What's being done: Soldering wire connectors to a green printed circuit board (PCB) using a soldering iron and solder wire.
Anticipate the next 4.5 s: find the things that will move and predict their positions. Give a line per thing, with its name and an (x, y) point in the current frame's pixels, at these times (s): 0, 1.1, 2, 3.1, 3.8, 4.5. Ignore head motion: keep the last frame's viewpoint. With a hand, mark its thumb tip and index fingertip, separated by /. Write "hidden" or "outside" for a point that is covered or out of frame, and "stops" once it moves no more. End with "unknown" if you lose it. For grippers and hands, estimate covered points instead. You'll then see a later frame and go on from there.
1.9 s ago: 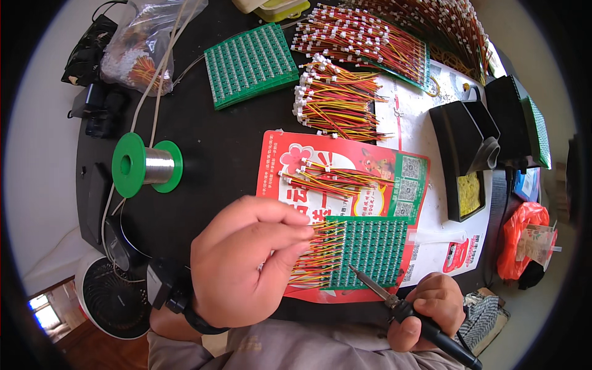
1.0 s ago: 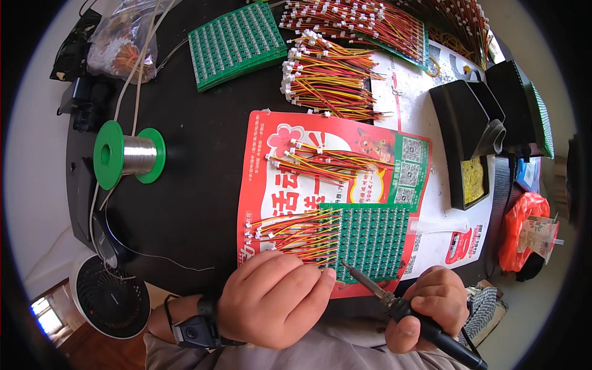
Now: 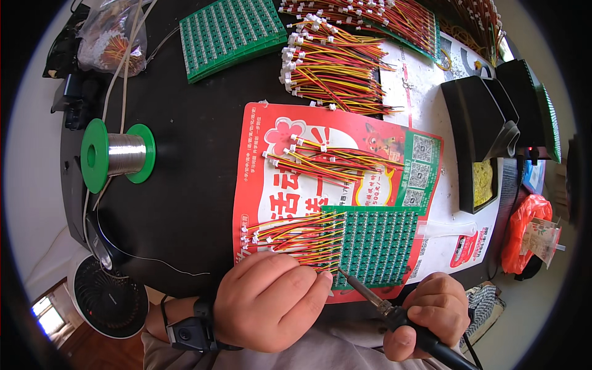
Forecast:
black-handled soldering iron: (404, 322) (404, 323) hidden (413, 323) (415, 322) (418, 321)

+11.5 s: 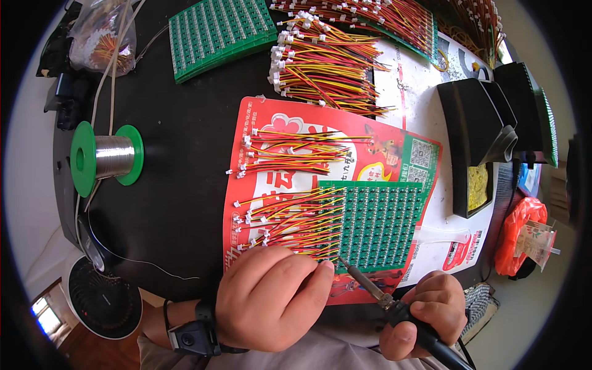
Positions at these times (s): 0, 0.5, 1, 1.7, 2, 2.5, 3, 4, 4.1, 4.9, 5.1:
left hand: (313, 275)/(323, 268) (312, 275)/(325, 266) (317, 274)/(328, 265) (315, 275)/(322, 276) (315, 274)/(321, 275) (316, 273)/(322, 273) (314, 277)/(324, 270) (312, 275)/(321, 269) (313, 277)/(323, 271) (222, 178)/(224, 164) (213, 179)/(216, 171)

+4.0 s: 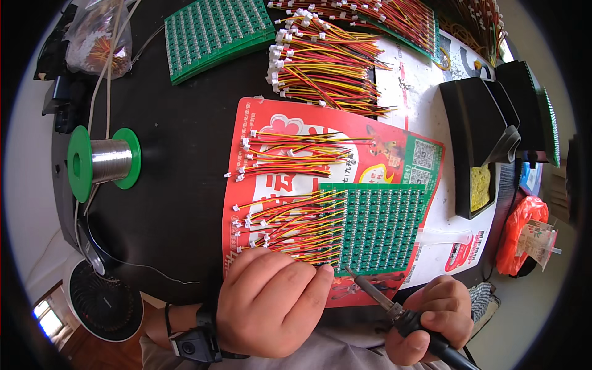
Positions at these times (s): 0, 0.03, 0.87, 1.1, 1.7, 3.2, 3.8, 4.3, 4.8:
red and yellow wire lead with white connector: hidden hidden (284, 169) (278, 174) (297, 250) (321, 268) (324, 267) (329, 270) (322, 269)
left hand: (319, 279)/(329, 274) (320, 281)/(331, 275) (229, 179)/(232, 164) (221, 180)/(224, 173) (269, 270)/(283, 257) (316, 282)/(328, 277) (319, 281)/(331, 275) (319, 284)/(332, 277) (319, 289)/(334, 276)
right hand: (412, 336)/(433, 320) (414, 338)/(434, 323) (414, 333)/(429, 317) (416, 333)/(431, 316) (408, 332)/(427, 316) (400, 333)/(416, 320) (388, 336)/(413, 321) (397, 338)/(417, 322) (394, 334)/(418, 320)

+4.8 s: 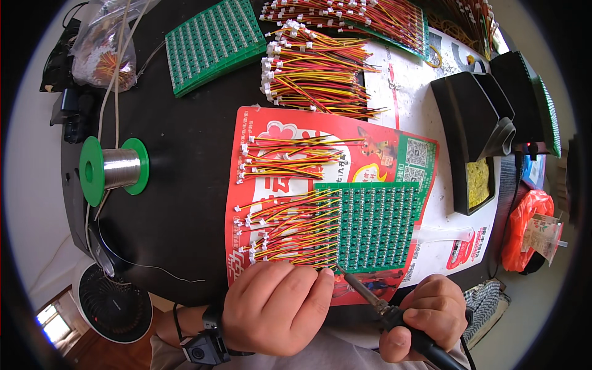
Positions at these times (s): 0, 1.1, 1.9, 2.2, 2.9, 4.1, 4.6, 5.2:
black-handled soldering iron: (398, 321) (400, 324) (406, 328) (403, 326) (397, 325) (414, 334) (527, 183) (514, 283)
red and yellow wire lead with white connector: (316, 267) (315, 271) (315, 271) (314, 271) (313, 270) (316, 267) (311, 261) (305, 259)
left hand: (314, 287)/(327, 273) (314, 283)/(322, 280) (314, 283)/(325, 277) (311, 285)/(323, 278) (311, 284)/(321, 277) (317, 284)/(324, 274) (309, 282)/(323, 273) (305, 275)/(314, 271)
right hand: (387, 329)/(412, 314) (383, 328)/(412, 317) (400, 335)/(421, 318) (401, 337)/(420, 318) (387, 339)/(411, 319) (408, 349)/(427, 325) (493, 219)/(525, 187) (514, 309)/(522, 271)

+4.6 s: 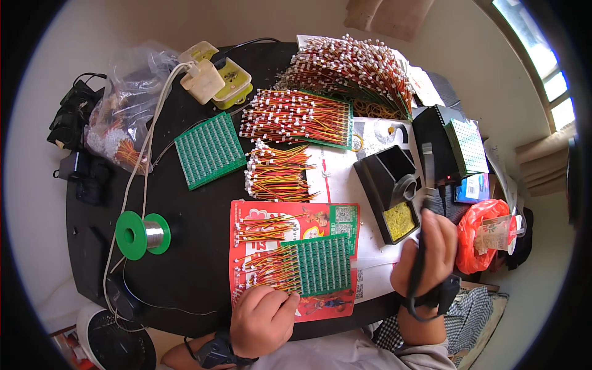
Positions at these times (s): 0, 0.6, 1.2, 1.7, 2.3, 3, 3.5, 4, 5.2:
black-handled soldering iron: (430, 208) (448, 276) (461, 277) (468, 267) (464, 255) (422, 269) (405, 275) (389, 260) (383, 257)
red and yellow wire lead with white connector: (287, 291) (283, 290) (281, 289) (281, 288) (279, 287) (276, 298) stops
left hand: (288, 307)/(296, 298) (284, 302)/(290, 297) (278, 299)/(284, 297) (273, 296)/(281, 293) (270, 296)/(278, 294) (271, 311)/(277, 309) (220, 271)/(221, 262) (241, 245)/(242, 236) (231, 250)/(239, 245)
right hand: (408, 239)/(426, 212) (456, 294)/(457, 266) (475, 295)/(470, 271) (481, 283)/(476, 259) (480, 270)/(473, 247) (428, 287)/(433, 259) (401, 294)/(420, 266) (373, 276)/(372, 274) (364, 266)/(368, 263)

